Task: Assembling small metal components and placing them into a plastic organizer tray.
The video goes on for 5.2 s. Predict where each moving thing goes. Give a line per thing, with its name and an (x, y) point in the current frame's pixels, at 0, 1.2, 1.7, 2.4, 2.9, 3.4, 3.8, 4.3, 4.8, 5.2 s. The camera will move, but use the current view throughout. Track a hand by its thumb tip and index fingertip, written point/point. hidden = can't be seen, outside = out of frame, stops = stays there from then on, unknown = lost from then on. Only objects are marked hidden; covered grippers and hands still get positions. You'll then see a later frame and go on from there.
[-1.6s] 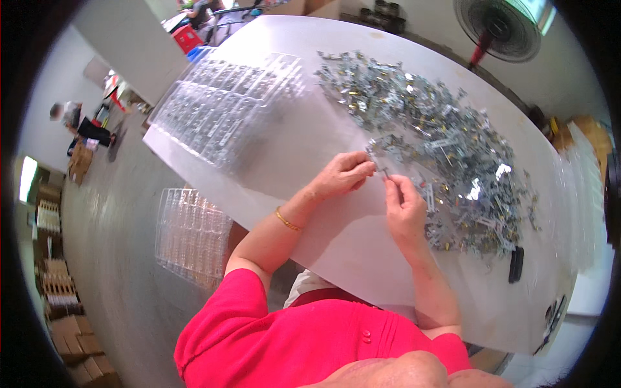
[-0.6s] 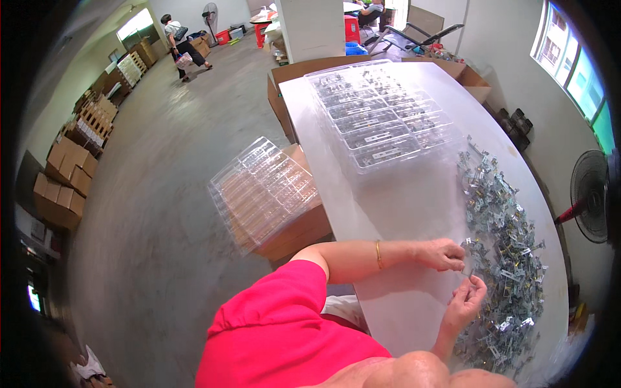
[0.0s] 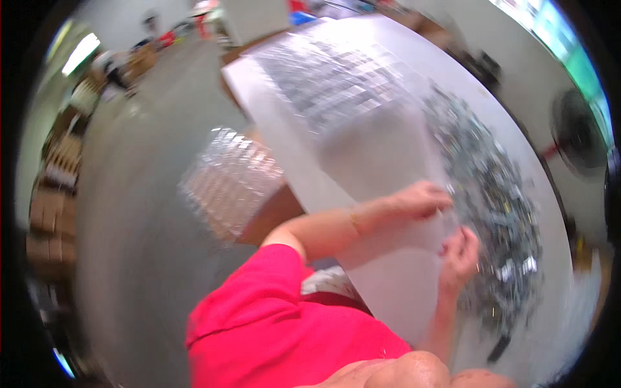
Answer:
thin metal pin tool: (459, 226) (452, 223) (465, 220) (451, 222) (451, 229) (457, 220) (464, 222) (455, 220) (456, 224) (422, 225)
slotted metal bracket: (446, 209) (445, 223) (446, 213) (434, 212) (445, 220) (434, 219) (447, 221) (448, 214) (444, 212) (434, 171)
left hand: (449, 202)/(443, 211) (444, 225)/(434, 224) (448, 208)/(438, 217) (445, 202)/(433, 215) (442, 224)/(434, 225) (437, 232)/(436, 224) (442, 223)/(441, 220) (443, 223)/(444, 215) (442, 222)/(443, 210) (431, 175)/(427, 173)
right hand: (458, 234)/(458, 228) (449, 230)/(447, 230) (462, 228)/(462, 227) (448, 230)/(448, 232) (450, 231)/(451, 223) (459, 227)/(459, 223) (463, 227)/(462, 224) (455, 230)/(458, 229) (452, 233)/(453, 232) (425, 234)/(427, 232)

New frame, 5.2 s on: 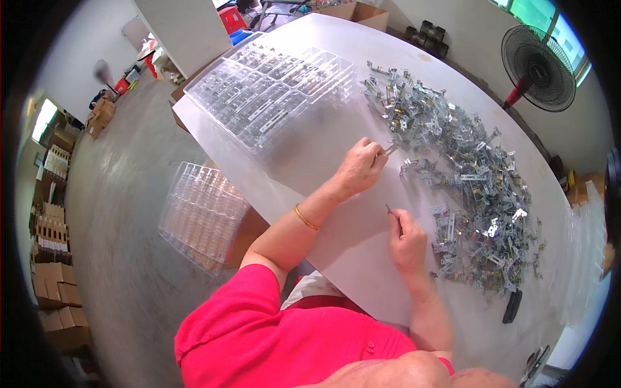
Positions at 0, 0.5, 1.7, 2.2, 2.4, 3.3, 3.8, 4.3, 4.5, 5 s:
thin metal pin tool: (388, 209) (387, 208) (385, 208) (384, 206) (383, 207) (392, 204) (394, 201) stops
slotted metal bracket: (387, 151) (373, 146) (326, 62) (324, 69) (325, 71) hidden hidden hidden hidden hidden
slotted metal bracket: hidden hidden hidden hidden hidden hidden (408, 164) (394, 160) (383, 162) (385, 165)
left hand: (385, 156)/(382, 155) (370, 155)/(364, 154) (318, 69)/(315, 67) (321, 73)/(315, 72) (323, 75)/(317, 74) (411, 167)/(404, 149) (400, 160)/(394, 157) (383, 147)/(380, 145) (371, 154)/(371, 151) (376, 159)/(380, 154)

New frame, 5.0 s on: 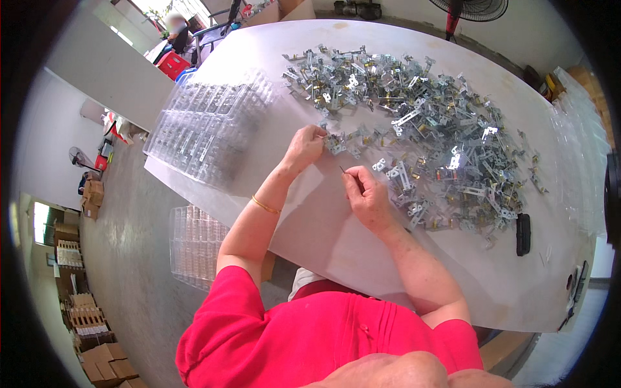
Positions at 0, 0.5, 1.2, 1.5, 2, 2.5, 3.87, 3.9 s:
slotted metal bracket: (330, 142) (326, 137) (329, 140) (330, 141) (326, 146) (320, 157) (331, 150) (333, 150)
slotted metal bracket: hidden (340, 128) (350, 153) (351, 156) (349, 158) (347, 161) (362, 144) (362, 144)
left hand: (318, 140)/(322, 134) (314, 133)/(316, 127) (326, 151)/(327, 147) (328, 156)/(330, 152) (326, 160)/(327, 156) (319, 171)/(326, 164) (324, 163)/(337, 147) (325, 163)/(338, 147)

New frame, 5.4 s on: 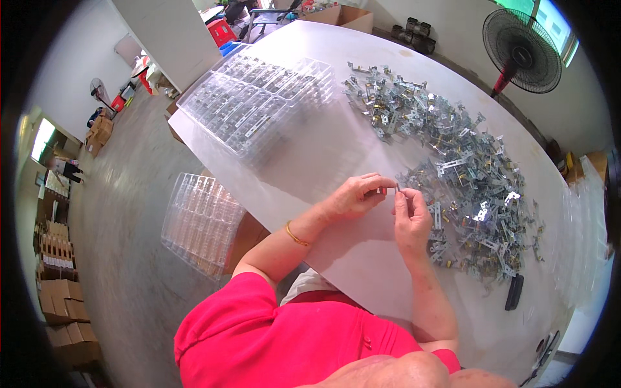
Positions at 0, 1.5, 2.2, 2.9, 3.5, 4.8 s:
slotted metal bracket: (380, 191) (386, 187) (386, 202) (389, 194) (381, 176) (392, 202)
left hand: (380, 197)/(394, 185) (379, 192)/(388, 179) (383, 206)/(394, 198) (380, 186)/(391, 186) (374, 172)/(389, 174) (387, 203)/(380, 207)

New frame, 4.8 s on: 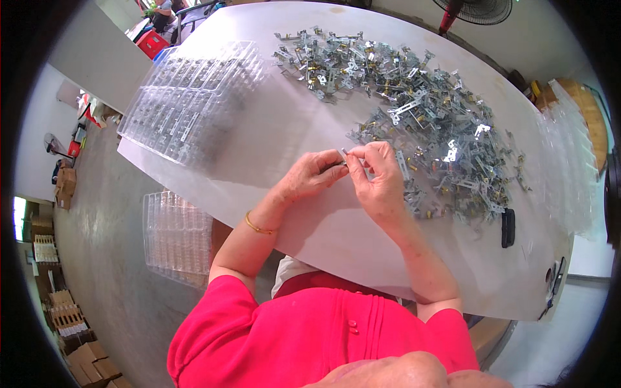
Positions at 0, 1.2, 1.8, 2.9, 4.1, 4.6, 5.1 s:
thin metal pin tool: (345, 152) (346, 155) (364, 143) (343, 156) (341, 165) (345, 161) (350, 162)
slotted metal bracket: (349, 163) (337, 167) (347, 152) (327, 124) (313, 127) (313, 138) (313, 138)
left hand: (345, 165)/(339, 171) (347, 175)/(340, 172) (340, 157)/(342, 155) (329, 142)/(325, 138) (303, 128)/(300, 126) (163, 215)/(162, 213) (186, 242)/(182, 242)
right hand: (355, 157)/(356, 151) (354, 158)/(349, 156) (367, 145)/(364, 146) (350, 162)/(352, 160) (345, 171)/(344, 172) (349, 168)/(348, 171) (353, 170)/(351, 172)

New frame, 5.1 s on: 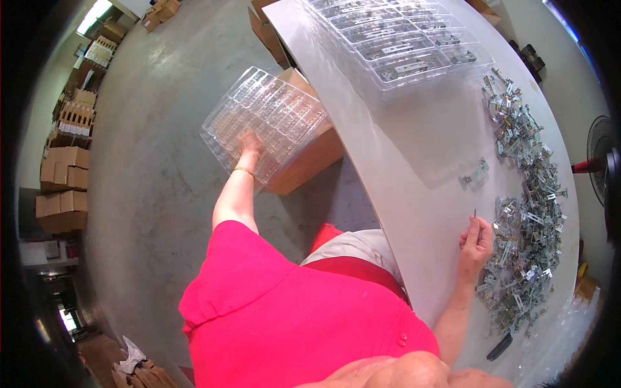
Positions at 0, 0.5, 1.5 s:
thin metal pin tool: (475, 213) (474, 212) (461, 210)
empty clear plastic organizer tray: (264, 124) (253, 121) (354, 6)
left hand: (257, 135)/(251, 133) (242, 134)/(240, 129) (322, 2)/(320, 4)

